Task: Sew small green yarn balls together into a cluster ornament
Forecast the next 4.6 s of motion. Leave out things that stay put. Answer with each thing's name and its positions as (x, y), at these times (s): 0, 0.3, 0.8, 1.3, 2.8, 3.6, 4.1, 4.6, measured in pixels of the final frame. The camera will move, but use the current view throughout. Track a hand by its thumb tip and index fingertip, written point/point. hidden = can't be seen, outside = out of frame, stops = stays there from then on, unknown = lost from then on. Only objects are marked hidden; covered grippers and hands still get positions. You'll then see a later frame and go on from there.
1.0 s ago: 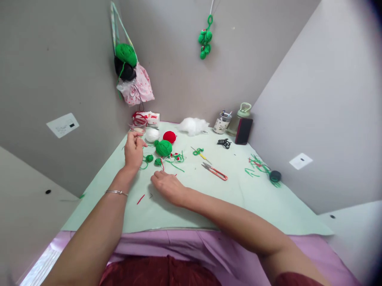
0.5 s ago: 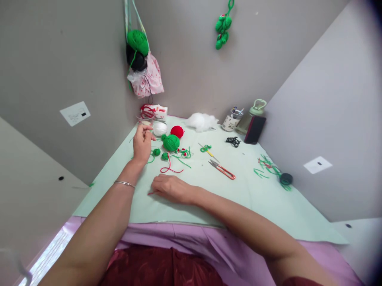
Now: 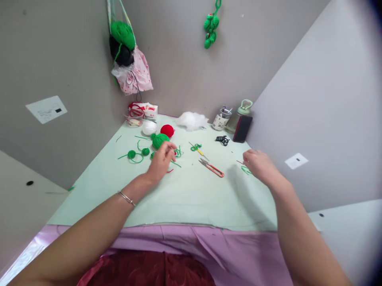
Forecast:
small green crocheted ball with yarn tail: (152, 156) (152, 156) (152, 156) (152, 156) (154, 156) (168, 167) hidden hidden
left hand: (174, 151)/(176, 148) (199, 186)/(196, 186) (188, 163)/(185, 168) (185, 165)/(182, 170) (159, 147)/(161, 146) (194, 175)/(194, 174) (190, 161)/(183, 161) (187, 157)/(193, 161)
right hand: (243, 160)/(244, 164) (227, 148)/(224, 149) (190, 162)/(192, 163) (193, 169)/(191, 171) (201, 154)/(200, 156) (195, 157)/(195, 161) (189, 161)/(192, 163) (188, 162)/(188, 165)

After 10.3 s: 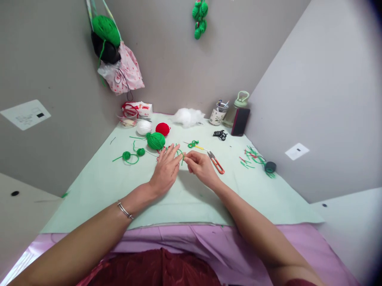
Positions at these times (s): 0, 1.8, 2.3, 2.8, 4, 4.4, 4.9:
small green crocheted ball with yarn tail: hidden hidden hidden hidden (189, 168) (192, 177) (220, 167)
thin sewing needle: (184, 157) (180, 159) hidden hidden hidden (214, 142) hidden
right hand: (183, 159)/(183, 164) (183, 162)/(182, 164) (184, 161)/(182, 164) (187, 157)/(186, 160) (201, 146)/(200, 149) (213, 145)/(212, 149) (207, 142)/(210, 144)

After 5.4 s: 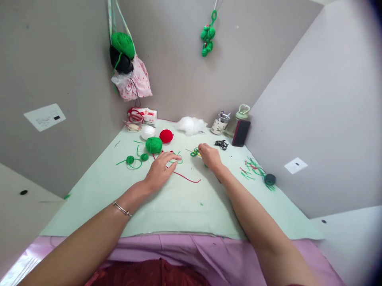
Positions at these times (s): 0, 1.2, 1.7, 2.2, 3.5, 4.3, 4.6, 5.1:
small green crocheted ball with yarn tail: hidden (196, 186) (194, 184) (195, 181) (190, 180) stops
green crocheted stem with loop: (195, 153) (186, 163) (183, 162) (189, 159) (188, 160) (189, 159) stops
left hand: (176, 163)/(181, 161) (186, 167)/(184, 168) (188, 166)/(187, 171) (173, 152)/(172, 154) (188, 165)/(187, 172) (189, 168)/(188, 175) (189, 168)/(188, 169) (186, 160)/(189, 170)
right hand: (201, 150)/(199, 151) (190, 160)/(194, 161) (187, 161)/(192, 162) (194, 157)/(199, 158) (192, 158)/(196, 159) (193, 157)/(197, 158) stops

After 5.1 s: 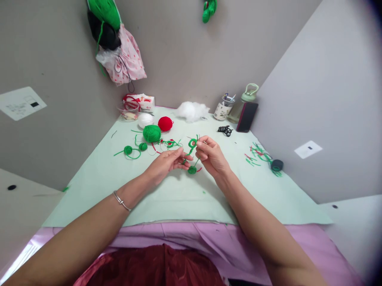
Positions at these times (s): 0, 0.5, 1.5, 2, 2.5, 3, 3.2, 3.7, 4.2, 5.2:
small green crocheted ball with yarn tail: (192, 169) (193, 169) (192, 159) (186, 165) (185, 168) (186, 168) (190, 164) (187, 168) (188, 167) (187, 163)
green crocheted stem with loop: (192, 145) (191, 147) (185, 148) (184, 148) (184, 148) (184, 148) (184, 148) (184, 149) (184, 149) (180, 157)
thin sewing needle: (198, 138) (196, 140) (191, 146) (188, 149) (188, 149) (188, 149) (188, 149) hidden hidden hidden
left hand: (185, 147)/(190, 158) (190, 155)/(192, 161) (187, 154)/(185, 154) (188, 155)/(183, 154) (186, 154)/(182, 154) (186, 154)/(182, 154) (186, 154)/(182, 153) (185, 153)/(183, 153) (185, 153)/(183, 153) (181, 149)/(176, 153)
right hand: (197, 143)/(201, 144) (196, 143)/(200, 145) (194, 146)/(196, 147) (191, 148)/(191, 149) (189, 149)/(190, 150) (188, 149)/(190, 149) (189, 149)/(190, 150) (187, 150)/(189, 151) (188, 149)/(189, 151) (185, 154)/(186, 154)

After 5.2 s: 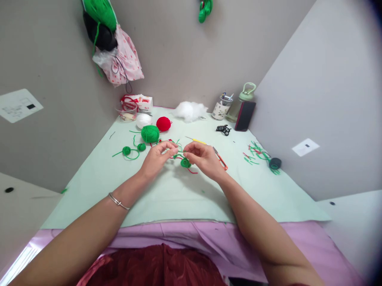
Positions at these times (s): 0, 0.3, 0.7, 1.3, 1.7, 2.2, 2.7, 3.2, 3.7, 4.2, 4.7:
small green crocheted ball with yarn tail: (185, 163) (183, 169) (183, 162) (174, 159) (176, 155) (178, 153) (179, 150) (174, 144) (181, 149) (178, 147) (175, 145)
green crocheted stem with loop: (178, 156) (182, 164) (179, 155) (180, 155) (180, 155) (184, 171) (183, 156) (177, 153) (177, 161) (176, 158) (178, 155)
thin sewing needle: hidden hidden hidden hidden hidden hidden hidden (189, 144) (186, 148) (206, 134) (190, 144)
left hand: (179, 149)/(175, 153) (171, 139)/(167, 144) (178, 145)/(178, 151) (181, 149)/(180, 154) (187, 156)/(188, 152) (190, 161)/(190, 169) (183, 153)/(183, 147) (174, 141)/(180, 137) (181, 147)/(187, 146) (178, 143)/(183, 145) (176, 141)/(181, 142)
right hand: (184, 154)/(185, 154) (183, 159)/(182, 156) (180, 153)/(178, 151) (183, 152)/(179, 150) (190, 145)/(190, 147) (212, 132)/(213, 134) (208, 136)/(207, 131) (192, 146)/(190, 145) (188, 149)/(186, 148) (203, 138)/(203, 137) (191, 146)/(189, 147)

